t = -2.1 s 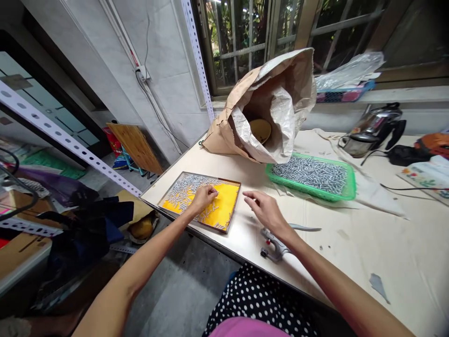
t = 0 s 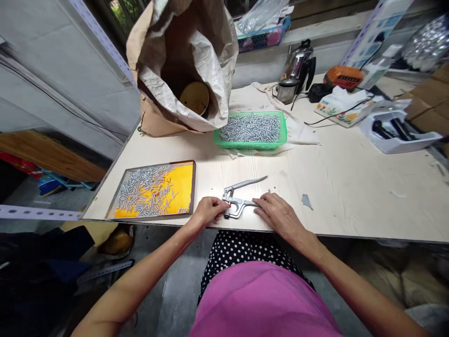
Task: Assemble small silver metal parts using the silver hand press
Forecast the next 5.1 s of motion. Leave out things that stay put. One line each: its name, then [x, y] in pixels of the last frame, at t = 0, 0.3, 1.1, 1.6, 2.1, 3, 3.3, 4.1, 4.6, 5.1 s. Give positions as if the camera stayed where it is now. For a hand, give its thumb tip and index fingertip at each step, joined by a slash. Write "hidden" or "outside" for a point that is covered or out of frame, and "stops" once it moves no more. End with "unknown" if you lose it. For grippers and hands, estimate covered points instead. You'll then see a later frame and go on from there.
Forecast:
silver hand press: [237, 201] [239, 201] [240, 201] [240, 202] [242, 207] [245, 207] [247, 207] [252, 200] [249, 202] [235, 203]
small silver metal pin: [229, 205] [230, 206] [229, 208] [231, 212] [233, 216] [234, 217] hidden hidden hidden hidden
left hand: [231, 204]/[225, 212] [232, 205]/[224, 215] [235, 210]/[224, 215] [235, 212]/[224, 218] [237, 218]/[222, 224] [238, 218]/[222, 224] [238, 213]/[235, 209] [252, 209]/[249, 201] [252, 207]/[247, 203] [262, 230]/[256, 208]
right hand: [257, 208]/[252, 204] [262, 205]/[255, 205] [265, 204]/[262, 209] [253, 186]/[249, 185] [256, 185]/[255, 188] [257, 212]/[259, 195] [258, 211]/[260, 198] [257, 208]/[259, 203] [254, 206]/[257, 205] [254, 192]/[248, 184]

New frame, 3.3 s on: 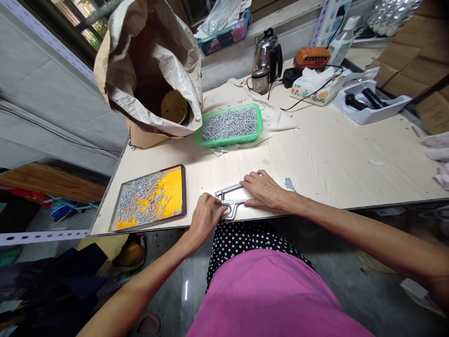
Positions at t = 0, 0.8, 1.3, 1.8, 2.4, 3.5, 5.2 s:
silver hand press: [232, 200] [238, 192] [236, 195] [224, 198] [227, 202] [215, 197] [227, 191]
left hand: [225, 207]/[222, 204] [239, 201]/[236, 194] [238, 200]/[235, 197] [250, 219]/[242, 199] [187, 199]/[190, 196] [196, 211]/[199, 212] [208, 214]/[211, 209]
right hand: [244, 202]/[245, 190] [243, 199]/[245, 195] [240, 198]/[244, 197] [238, 185]/[233, 178] [231, 177]/[232, 178] [214, 218]/[219, 217] [223, 120]/[226, 111]

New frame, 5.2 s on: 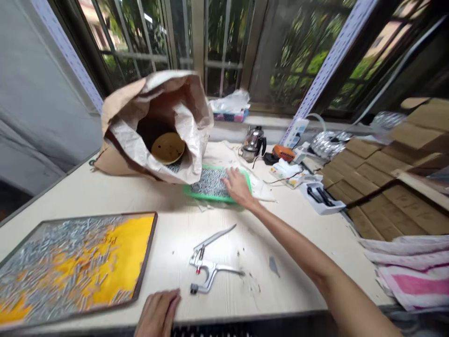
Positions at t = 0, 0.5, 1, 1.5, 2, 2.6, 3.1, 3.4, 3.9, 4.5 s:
silver hand press: [209, 264] [212, 264] [210, 261] [210, 269] [209, 271] [209, 278] [210, 278] [220, 269] [225, 267] [222, 265]
small silver metal pin: hidden [174, 298] [179, 295] [196, 281] [197, 287] [198, 298] [198, 299] hidden hidden hidden
left hand: [177, 304]/[182, 293] [170, 306]/[174, 297] [176, 298]/[179, 302] [197, 282]/[196, 285] [199, 287]/[195, 298] [204, 301]/[196, 312] [200, 296]/[193, 311] [224, 286]/[224, 262] [230, 280]/[226, 264] [230, 283]/[224, 259]
right hand: [223, 179]/[226, 170] [229, 279]/[223, 266] [232, 270]/[230, 272] [232, 272]/[232, 279] [230, 273]/[230, 278] [231, 288]/[219, 241] [231, 282]/[229, 259] [232, 283]/[229, 262] [236, 280]/[236, 263] [232, 280]/[228, 253]

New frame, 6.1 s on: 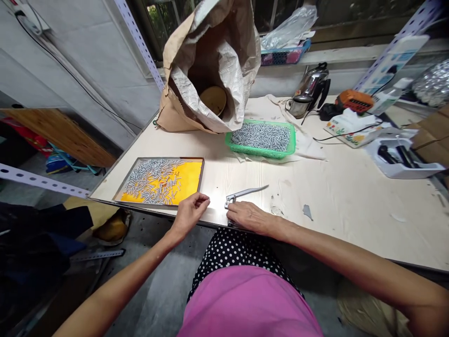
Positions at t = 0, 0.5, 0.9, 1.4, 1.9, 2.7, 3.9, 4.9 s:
silver hand press: [237, 201] [238, 209] [243, 206] [243, 206] [242, 206] [242, 206] [245, 208] [257, 200]
small silver metal pin: [208, 200] [223, 221] [232, 208] [236, 212] [238, 213] [239, 213] [240, 216] hidden
left hand: [208, 201]/[209, 202] [224, 221]/[223, 223] [231, 212]/[229, 214] [233, 213]/[230, 216] [233, 214]/[228, 222] [235, 216]/[226, 222] [234, 216]/[225, 222] [259, 204]/[256, 199]
right hand: [232, 216]/[232, 219] [230, 207]/[228, 207] [264, 146]/[262, 135] [256, 217]/[253, 211] [262, 212]/[255, 213] [257, 192]/[249, 190] [260, 216]/[260, 194] [264, 203]/[265, 199]

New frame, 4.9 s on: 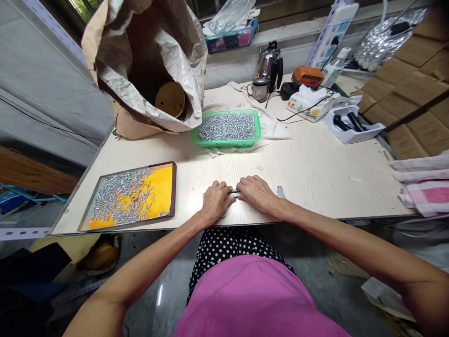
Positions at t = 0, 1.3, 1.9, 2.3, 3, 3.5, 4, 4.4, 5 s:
silver hand press: [233, 195] [218, 204] [216, 190] [200, 196] [212, 196] stops
left hand: [235, 198]/[232, 193] [198, 220]/[202, 213] [151, 201]/[153, 201] [149, 199]/[150, 203] [205, 204]/[204, 208] [207, 205]/[202, 215] [207, 205]/[201, 215] [206, 205]/[202, 215] [207, 205]/[204, 213]
right hand: [240, 195]/[240, 192] [232, 210]/[232, 209] [232, 192]/[236, 195] [216, 198]/[218, 199] [227, 196]/[227, 195] [227, 196]/[227, 195] [228, 196]/[227, 196] [229, 205]/[217, 175] [227, 198]/[217, 176]

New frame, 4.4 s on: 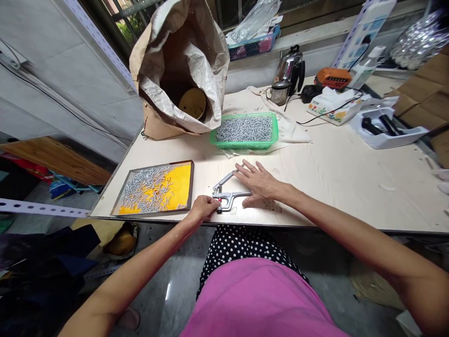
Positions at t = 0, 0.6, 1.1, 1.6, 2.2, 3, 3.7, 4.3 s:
silver hand press: [227, 194] [227, 195] [235, 190] [238, 189] [226, 199] [223, 199] [219, 196] [219, 200]
left hand: [221, 202]/[216, 210] [221, 202]/[218, 209] [236, 200]/[235, 182] [238, 195]/[236, 193] [212, 193]/[211, 196] [211, 206]/[212, 210] [209, 217]/[212, 221] [193, 211]/[198, 210]
right hand: [242, 204]/[232, 174] [241, 197]/[232, 175] [242, 201]/[236, 180] [243, 194]/[244, 192] [263, 198]/[265, 194] [233, 195]/[227, 197] [210, 208]/[209, 207] [236, 129]/[232, 125]

